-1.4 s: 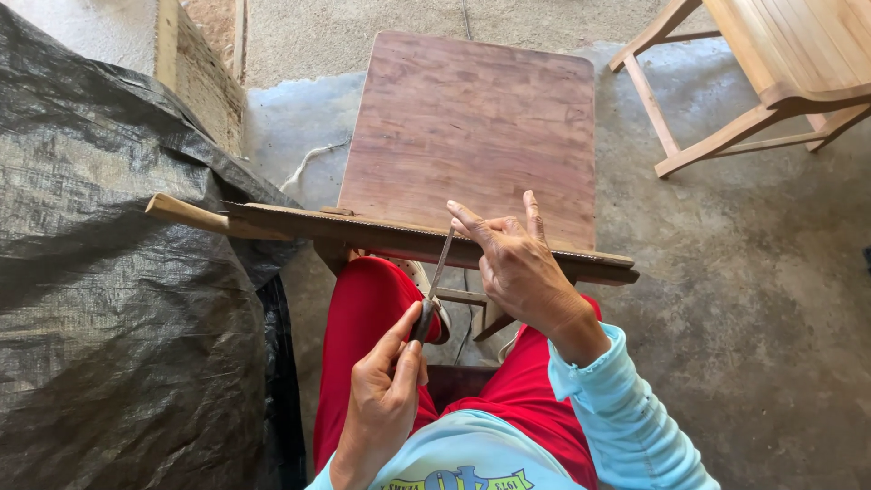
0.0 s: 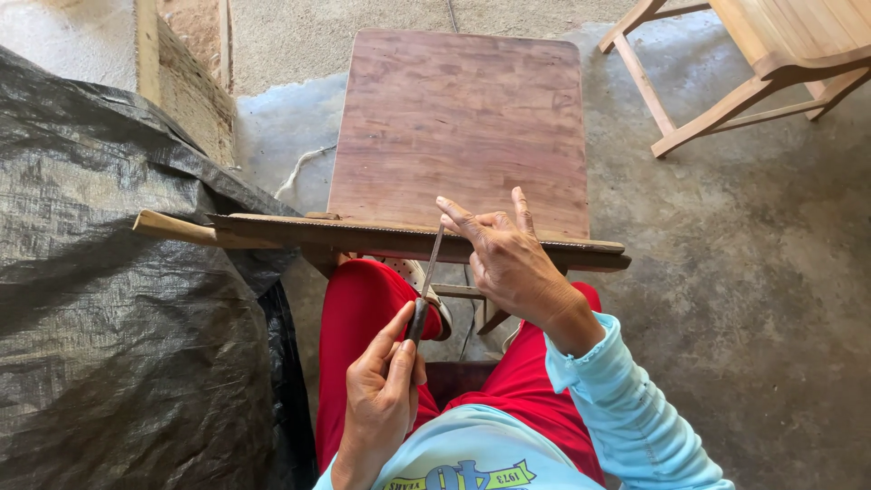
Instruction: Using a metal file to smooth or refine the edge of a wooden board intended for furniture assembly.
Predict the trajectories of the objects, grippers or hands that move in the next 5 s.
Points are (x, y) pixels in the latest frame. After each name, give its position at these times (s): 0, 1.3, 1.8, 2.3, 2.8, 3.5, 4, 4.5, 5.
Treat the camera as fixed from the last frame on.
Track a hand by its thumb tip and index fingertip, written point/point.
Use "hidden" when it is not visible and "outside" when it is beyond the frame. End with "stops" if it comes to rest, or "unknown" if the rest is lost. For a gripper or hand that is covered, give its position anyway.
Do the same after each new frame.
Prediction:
metal file with wooden handle: (423, 298) (427, 293) (431, 274) (436, 295) (448, 289) (450, 302) (454, 298) (465, 289) (462, 292)
left hand: (411, 346)/(413, 306) (423, 338)/(421, 296) (427, 312)/(426, 276) (433, 342)/(430, 299) (462, 332)/(482, 311) (454, 345)/(433, 290) (412, 227)/(412, 213) (444, 199)/(432, 206) (448, 207)/(434, 201)
right hand: (480, 255)/(442, 197) (480, 241)/(439, 189) (481, 229)/(447, 173) (487, 246)/(442, 194) (478, 234)/(439, 183) (470, 310)/(441, 321) (470, 304)/(443, 322) (480, 294)/(448, 303) (477, 297)/(441, 310)

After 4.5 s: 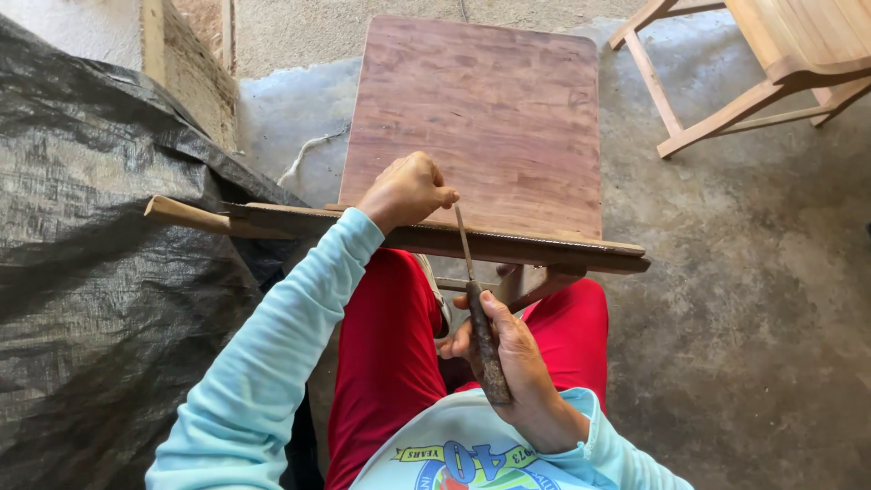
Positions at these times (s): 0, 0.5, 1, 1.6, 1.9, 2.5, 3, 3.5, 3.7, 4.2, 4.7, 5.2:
metal file with wooden handle: (474, 290) (470, 292) (465, 277) (459, 258) (462, 281) (459, 283) (452, 265) (445, 289) (446, 290) (452, 274) (449, 278) (441, 280)
left hand: (454, 196)/(441, 202) (457, 204)/(443, 197) (459, 195)/(444, 197) (455, 175)/(444, 183) (454, 192)/(443, 200) (454, 192)/(444, 203) (451, 168)/(443, 181) (454, 190)/(447, 200) stops
right hand: (490, 296)/(456, 303) (487, 299)/(449, 310) (476, 278)/(440, 291) (469, 257)/(438, 272) (473, 280)/(440, 295) (470, 279)/(437, 293) (460, 261)/(430, 275) (450, 292)/(423, 305) (449, 292)/(422, 305) (460, 275)/(431, 289) (456, 276)/(429, 291) (451, 273)/(426, 289)

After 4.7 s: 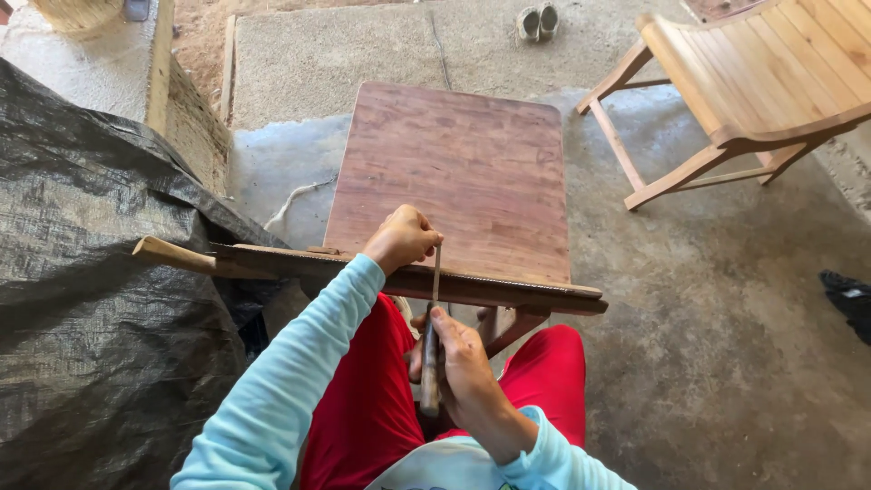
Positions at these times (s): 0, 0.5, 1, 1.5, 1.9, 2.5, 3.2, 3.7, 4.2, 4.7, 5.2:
metal file with wooden handle: (433, 316) (425, 317) (426, 315) (428, 325) (427, 312) (425, 315) (423, 330) (421, 335) (425, 325) (424, 321) (416, 303)
right hand: (439, 313)/(413, 328) (434, 311)/(411, 326) (434, 309)/(411, 325) (439, 316)/(409, 333) (436, 300)/(409, 318) (435, 305)/(408, 324) (431, 317)/(406, 335) (429, 323)/(403, 341) (433, 313)/(408, 330) (430, 312)/(407, 329) (422, 294)/(397, 311)

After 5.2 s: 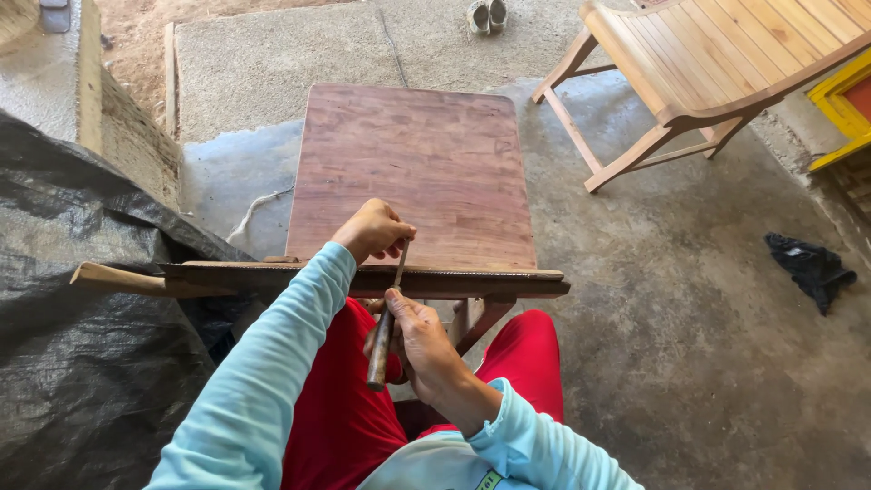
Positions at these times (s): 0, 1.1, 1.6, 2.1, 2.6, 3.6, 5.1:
metal file with wooden handle: (391, 302) (395, 324) (396, 326) (398, 324) (399, 322) (401, 318) (394, 307)
right hand: (395, 292)/(370, 311) (375, 343)/(371, 337) (379, 342)/(370, 333) (388, 328)/(369, 330) (390, 323)/(370, 329) (391, 321)/(371, 327) (384, 307)/(371, 317)

